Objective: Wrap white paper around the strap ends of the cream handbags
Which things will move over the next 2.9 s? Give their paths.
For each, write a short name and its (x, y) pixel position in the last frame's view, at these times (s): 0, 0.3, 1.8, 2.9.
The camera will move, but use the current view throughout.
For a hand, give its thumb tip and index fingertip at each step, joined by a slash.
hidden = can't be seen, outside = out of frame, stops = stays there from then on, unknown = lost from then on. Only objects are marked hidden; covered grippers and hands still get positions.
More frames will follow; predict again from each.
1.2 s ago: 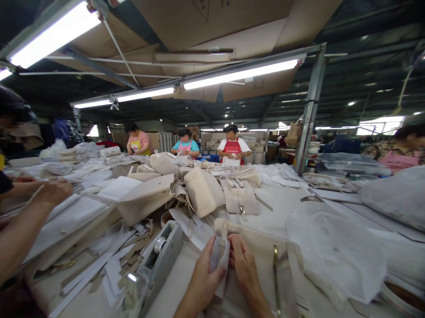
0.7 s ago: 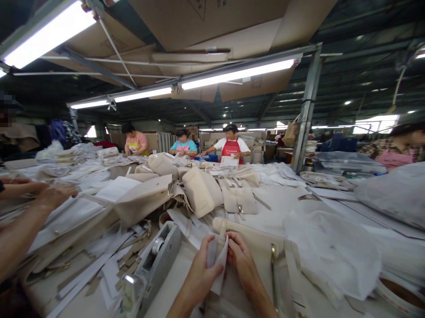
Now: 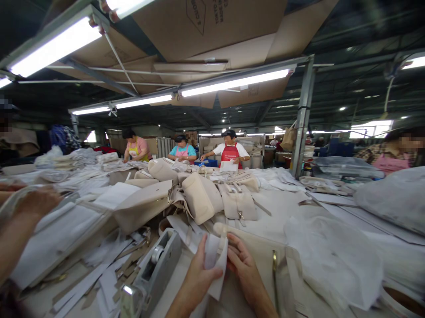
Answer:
left hand: (221, 272)/(209, 235) (220, 275)/(221, 253) (221, 257)/(220, 254) (218, 254)/(217, 254)
right hand: (227, 246)/(226, 235) (225, 246)/(226, 239) (226, 245)/(229, 256) (224, 250)/(225, 257)

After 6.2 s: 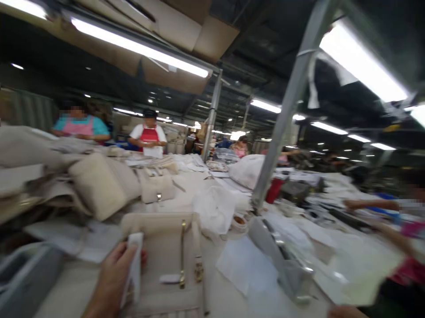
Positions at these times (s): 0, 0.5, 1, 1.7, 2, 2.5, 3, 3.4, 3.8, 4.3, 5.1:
cream handbag with buckled straps: (163, 261) (162, 250) (161, 252) (161, 252) (161, 251) (159, 251) (158, 249) (159, 249) (161, 251) (165, 257) (164, 260)
white wrapping paper sheet: (133, 265) (128, 267) (131, 268) (128, 275) (127, 274) (128, 273) (128, 270) (127, 272) (127, 271) (127, 269) (126, 273)
left hand: (143, 239)/(137, 246) (139, 240)/(136, 252) (138, 240)/(139, 252) (131, 237)/(141, 243) (133, 236)/(142, 240) (134, 239)/(140, 237) (137, 237)/(128, 241) (141, 243)/(130, 239) (138, 245)/(129, 243) (126, 269)/(138, 268) (125, 272)/(142, 269)

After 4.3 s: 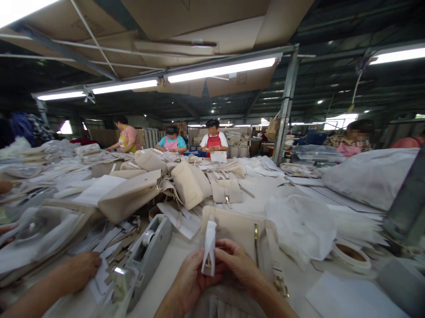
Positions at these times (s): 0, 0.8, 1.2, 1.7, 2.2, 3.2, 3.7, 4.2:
cream handbag with buckled straps: (239, 252) (239, 254) (239, 257) (238, 259) (238, 261) stops
left hand: (209, 247)/(217, 251) (209, 249)/(220, 254) (209, 251)/(218, 254) (210, 253)/(219, 256) (214, 256)/(218, 259) (210, 257)/(217, 260) (214, 256)/(214, 267) (213, 259)/(215, 266)
right hand: (212, 249)/(210, 247) (209, 257)/(213, 256) (212, 253)/(215, 256) (212, 268)/(208, 259) (206, 264)/(209, 262) (211, 277)/(203, 259) (204, 255)/(202, 262) (208, 266)/(203, 268)

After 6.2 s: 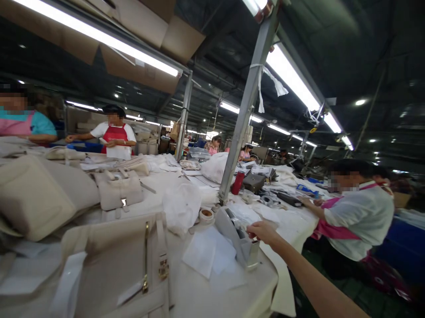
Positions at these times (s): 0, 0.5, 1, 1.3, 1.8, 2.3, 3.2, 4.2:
cream handbag with buckled straps: (114, 269) (114, 269) (122, 275) (118, 282) stops
white wrapping paper sheet: (68, 284) (68, 284) (70, 293) (65, 304) (72, 299) (66, 300) (68, 296) (61, 303)
right hand: (250, 229)/(252, 237) (245, 229)/(252, 235) (238, 285)/(249, 295) outside outside outside outside outside/(71, 310)

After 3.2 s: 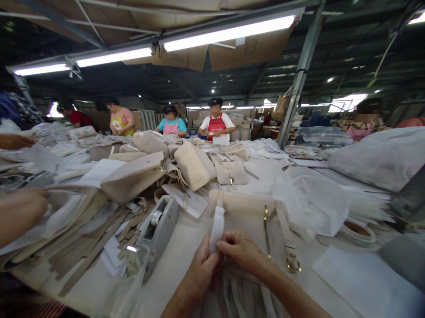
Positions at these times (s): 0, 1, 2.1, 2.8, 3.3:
white wrapping paper sheet: (217, 230) (215, 231) (215, 229) (225, 233) (233, 220)
left hand: (223, 248)/(219, 251) (215, 236)/(220, 238) (215, 243)/(211, 241) (216, 254)/(220, 252) unknown
right hand: (218, 246)/(222, 255) (220, 245)/(221, 240) (212, 240)/(208, 240) (216, 239)/(215, 243) (292, 236)/(283, 240)

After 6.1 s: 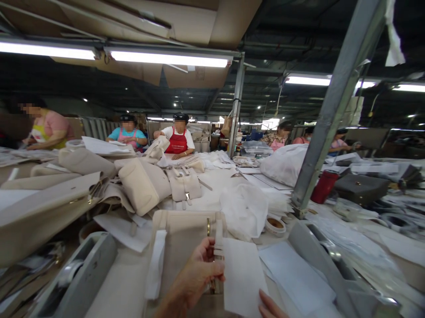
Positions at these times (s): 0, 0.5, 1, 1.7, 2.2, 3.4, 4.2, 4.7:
white wrapping paper sheet: hidden hidden (225, 261) (222, 260) (217, 262) (213, 258) (220, 264) (220, 264)
left hand: (227, 271)/(224, 249) (223, 252)/(220, 248) (226, 256)/(222, 253) (227, 255)/(221, 244) (228, 254)/(222, 247) (223, 248)/(222, 243) (219, 252)/(218, 261) (228, 248)/(221, 251)

